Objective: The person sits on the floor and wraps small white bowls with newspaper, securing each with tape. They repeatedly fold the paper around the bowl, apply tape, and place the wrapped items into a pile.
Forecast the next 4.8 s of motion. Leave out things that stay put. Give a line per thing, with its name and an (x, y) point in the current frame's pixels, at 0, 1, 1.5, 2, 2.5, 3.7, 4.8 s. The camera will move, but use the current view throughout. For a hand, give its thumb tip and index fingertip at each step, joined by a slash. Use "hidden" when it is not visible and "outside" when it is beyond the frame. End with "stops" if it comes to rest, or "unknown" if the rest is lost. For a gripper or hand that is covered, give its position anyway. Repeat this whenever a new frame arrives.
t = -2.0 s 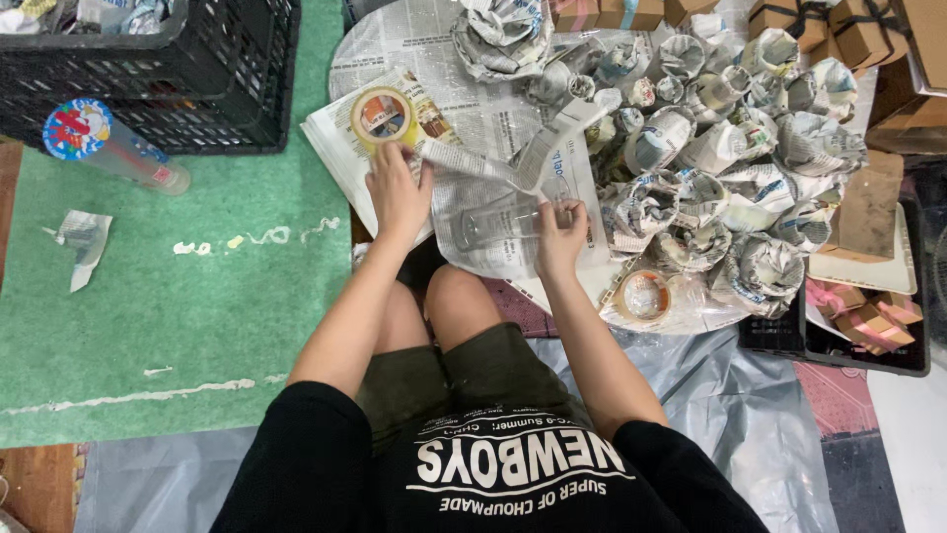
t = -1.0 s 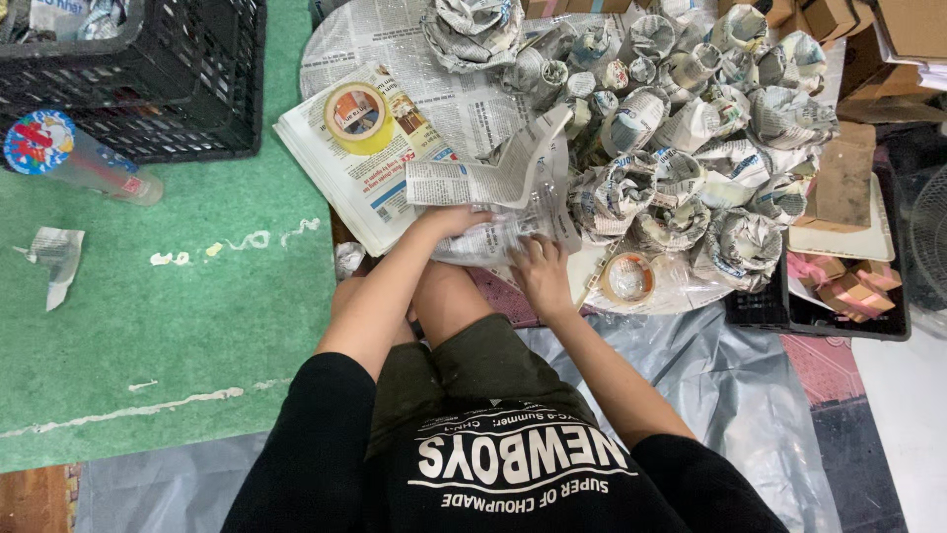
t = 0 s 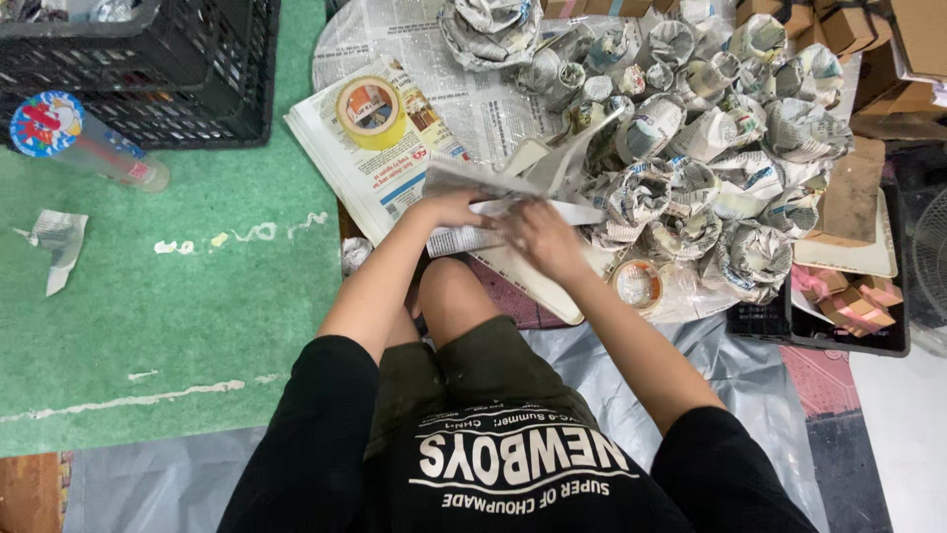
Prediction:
newspaper sheet: (511, 195) (506, 196) (500, 180) (503, 146) (500, 167) (485, 136) (506, 174)
left hand: (493, 228)/(496, 197) (475, 220)/(477, 209) (458, 184)/(453, 167) (477, 228)/(475, 182) (453, 175)/(423, 153) (476, 217)/(474, 177) (469, 233)/(458, 201)
right hand: (508, 240)/(508, 212) (506, 246)/(502, 203) (487, 241)/(492, 186) (500, 233)/(492, 180) (502, 247)/(493, 200) (504, 223)/(493, 162) (492, 226)/(477, 169)

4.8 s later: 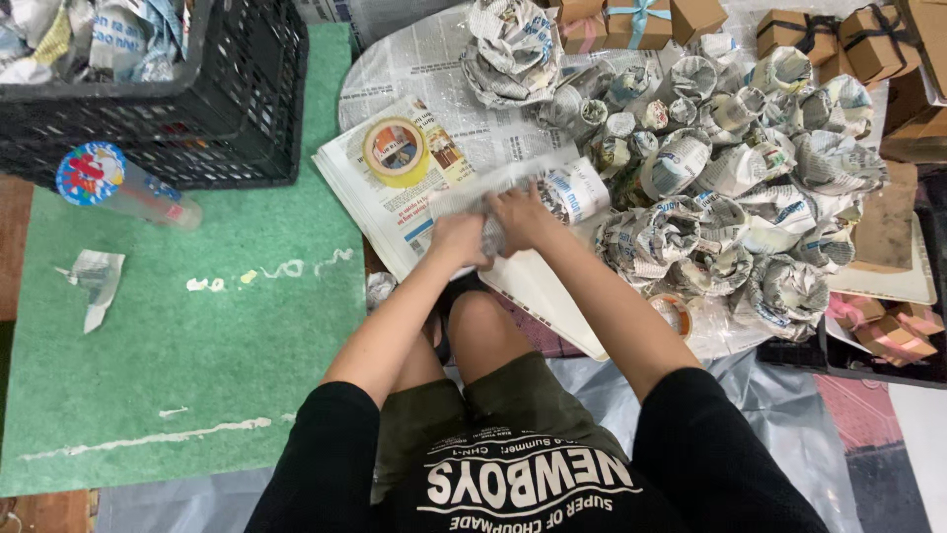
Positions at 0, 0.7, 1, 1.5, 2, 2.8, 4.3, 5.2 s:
newspaper sheet: (521, 204) (516, 215) (513, 210) (580, 179) (561, 230) (559, 239) (546, 224) (567, 210)
left hand: (485, 264)/(473, 232) (491, 260)/(475, 231) (488, 247)/(484, 229) (533, 259)/(514, 201) (568, 289)/(548, 202) (567, 248)/(568, 226) (574, 254)/(564, 245) (497, 230)/(485, 194)
right hand: (508, 258)/(492, 202) (510, 253)/(505, 198) (527, 239)/(543, 221) (536, 234)/(557, 198) (516, 268)/(562, 222) (513, 269)/(553, 223) (525, 252)/(543, 228) (565, 211)/(572, 182)

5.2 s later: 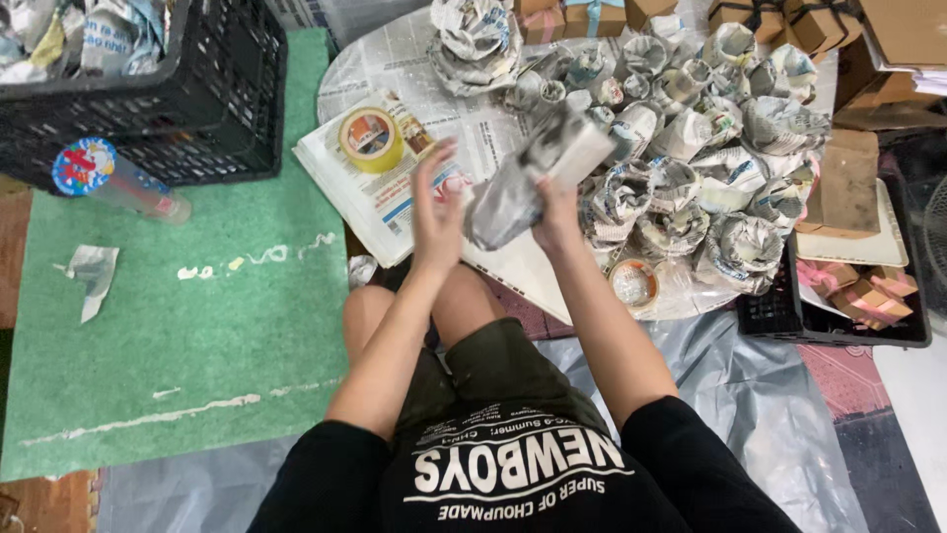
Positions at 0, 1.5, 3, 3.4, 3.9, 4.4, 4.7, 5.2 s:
newspaper sheet: (536, 181) (502, 239) (524, 229) (521, 238) (519, 218) (499, 213) stops
cream masking tape roll: (632, 283) (632, 283) (610, 287) (583, 229) (597, 209) (574, 232) (571, 245) (540, 254)
left hand: (461, 188)/(450, 159) (517, 233)/(511, 211) (536, 209)/(543, 188) (541, 213)/(545, 193) (527, 198)/(528, 168) (548, 241)/(556, 222) (538, 286)/(545, 264) (517, 276)/(514, 241)
right hand: (532, 179)/(541, 156) (523, 245)/(502, 226) (627, 304)/(639, 279) (607, 237)/(602, 219) (640, 211)/(633, 186) (606, 215)/(589, 217) (587, 226)/(571, 204) (562, 259)/(567, 222)

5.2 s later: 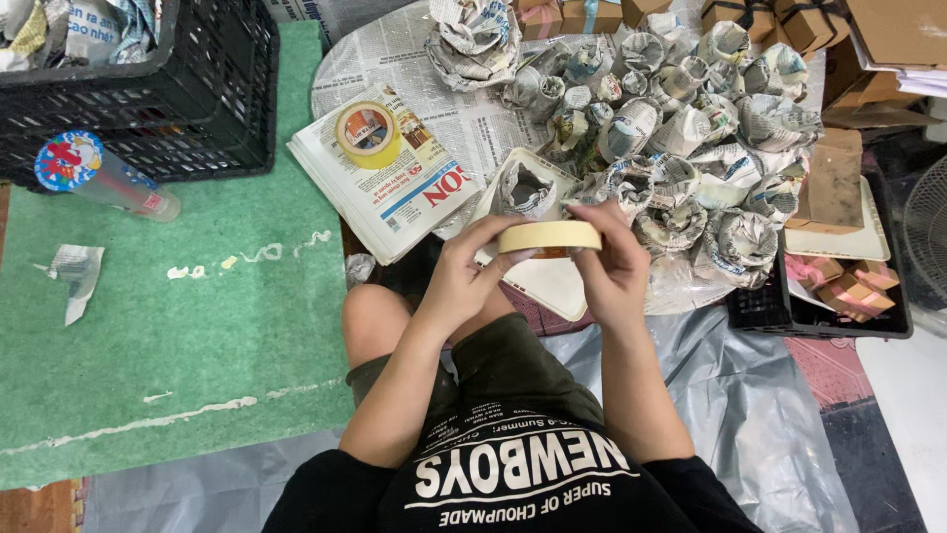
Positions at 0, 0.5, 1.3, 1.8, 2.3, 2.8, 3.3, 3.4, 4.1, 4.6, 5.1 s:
cream masking tape roll: (549, 238) (523, 224) (534, 223) (540, 228) (548, 215) (563, 203) (571, 219) (586, 225) (565, 236) (556, 279) (554, 307)
left hand: (524, 261)/(521, 226) (496, 220)/(513, 209) (518, 252)/(499, 216) (518, 260)/(503, 216) (518, 234)/(491, 231) (510, 213)/(500, 225) (517, 231)/(509, 241) (518, 242)/(510, 247) (546, 243)/(557, 227) (541, 263)/(536, 249) (547, 274)/(538, 265)
right hand: (570, 243)/(576, 206) (539, 277)/(546, 249) (515, 275)/(530, 263) (513, 284)/(534, 271) (517, 258)/(531, 259) (520, 229)/(521, 207) (532, 239)/(531, 198) (547, 223)/(561, 178) (532, 270)/(533, 247) (537, 294)/(569, 254) (547, 297)/(544, 277)

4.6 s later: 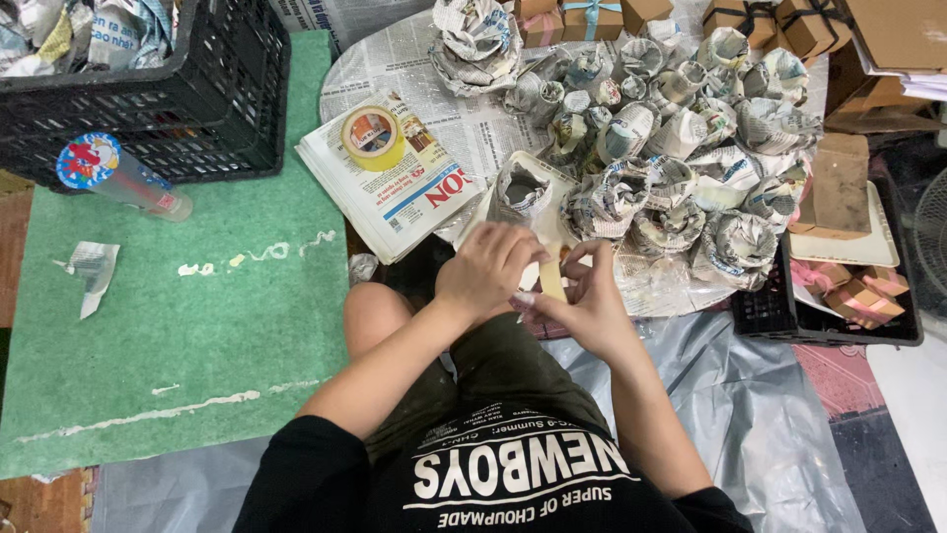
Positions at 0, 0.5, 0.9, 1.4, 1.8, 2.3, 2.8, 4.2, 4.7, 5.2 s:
cream masking tape roll: (552, 275) (551, 305) (590, 192) (560, 247) (578, 240) (579, 265) (530, 262) (557, 297) hidden hidden
strip of masking tape: hidden hidden hidden hidden hidden hidden hidden (526, 231) (515, 253) (534, 257)
left hand: (539, 262)/(534, 249) (546, 274)/(537, 265) (543, 260)/(527, 249) (592, 221)/(574, 206) (573, 211)/(554, 201) (569, 221)/(554, 211) (534, 183)/(521, 181) (501, 196)/(490, 198) (491, 227)/(486, 190) (536, 262)/(531, 246)
right hand: (536, 293)/(568, 254) (547, 297)/(545, 279) (568, 317)/(572, 300) (572, 281)/(606, 230) (572, 253)/(592, 214) (581, 259)/(577, 248) (568, 259)/(559, 241) (539, 275)/(536, 260) (542, 266)/(546, 256) (549, 266)/(557, 256)

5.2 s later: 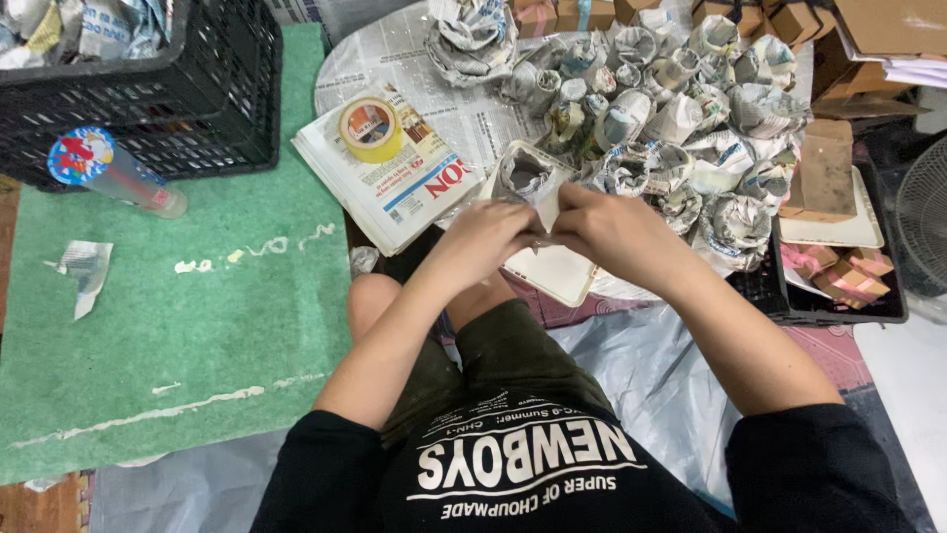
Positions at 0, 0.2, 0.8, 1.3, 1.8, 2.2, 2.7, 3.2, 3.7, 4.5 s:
newspaper sheet: (521, 181) (521, 181) (521, 181) (521, 181) (521, 181) (518, 192) (512, 205) (515, 199) (507, 207) (518, 209)
cream masking tape roll: hidden hidden (579, 116) (496, 123) stops
strip of masking tape: (539, 240) (537, 242) (450, 209) (454, 173) (568, 165) (576, 164) (558, 196) (549, 200) (552, 203) (553, 184)
left hand: (541, 246)/(535, 230) (534, 245)/(533, 235) (454, 197)/(450, 179) (462, 188)/(447, 153) (554, 179)/(559, 145) (515, 207)/(488, 145) (511, 197)/(514, 178) (510, 187)/(524, 159) (485, 204)/(486, 181) (513, 194)/(515, 184)
right hand: (555, 248)/(562, 238) (553, 254)/(561, 242) (586, 122)/(589, 75) (520, 117)/(511, 102) (570, 189)/(567, 176) (582, 175)/(582, 175) (531, 199)/(560, 177) (529, 199)/(559, 173) (527, 198)/(560, 175) (555, 186)/(544, 179)

